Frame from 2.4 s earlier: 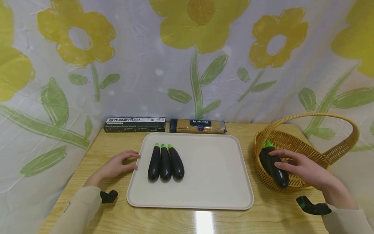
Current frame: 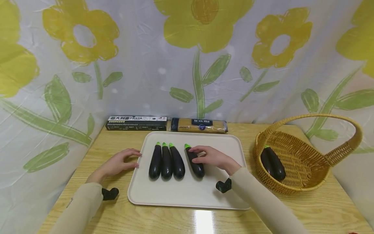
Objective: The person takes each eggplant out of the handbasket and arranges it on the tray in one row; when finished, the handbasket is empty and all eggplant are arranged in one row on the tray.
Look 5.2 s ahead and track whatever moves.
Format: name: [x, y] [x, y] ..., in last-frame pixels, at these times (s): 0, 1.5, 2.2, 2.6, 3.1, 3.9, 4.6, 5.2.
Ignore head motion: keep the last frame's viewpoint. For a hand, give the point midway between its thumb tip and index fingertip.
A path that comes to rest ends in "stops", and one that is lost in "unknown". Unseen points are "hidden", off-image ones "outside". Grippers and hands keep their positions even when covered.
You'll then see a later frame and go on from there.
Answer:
dark purple eggplant with green stem: [195, 161] [188, 159] stops
right hand: [187, 155] [183, 154] [185, 154] [204, 159] [249, 157] [278, 145] [273, 149] [269, 154]

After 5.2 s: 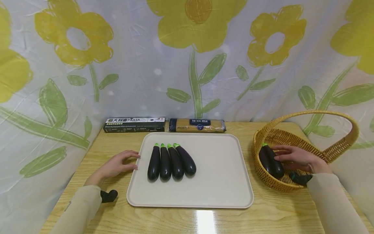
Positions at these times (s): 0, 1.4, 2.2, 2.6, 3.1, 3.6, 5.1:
dark purple eggplant with green stem: [275, 161] [278, 159] [284, 156] [284, 166] [281, 173] [254, 164] [198, 156]
right hand: [267, 152] [270, 151] [275, 150] [277, 159] [275, 166] [248, 158] [191, 152]

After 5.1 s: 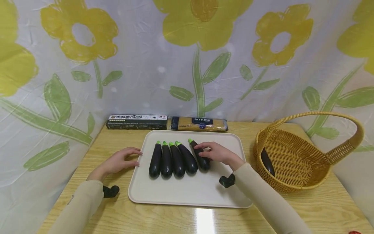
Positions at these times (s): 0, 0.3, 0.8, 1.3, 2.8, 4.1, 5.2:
dark purple eggplant with green stem: [267, 162] [267, 162] [267, 162] [267, 162] [267, 162] [268, 162] [276, 162]
right hand: [193, 151] [192, 151] [193, 153] [193, 155] [261, 157] [262, 148] [267, 148]

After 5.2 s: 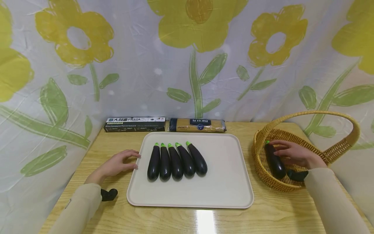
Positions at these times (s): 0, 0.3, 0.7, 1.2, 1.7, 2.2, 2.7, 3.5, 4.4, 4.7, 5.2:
dark purple eggplant with green stem: [275, 161] [277, 160] [278, 161] [277, 161] [278, 160] [284, 155] [288, 165] [250, 173] [213, 157] [211, 159] [209, 159]
right hand: [265, 148] [268, 150] [268, 151] [270, 152] [269, 153] [274, 148] [278, 158] [242, 166] [205, 154] stops

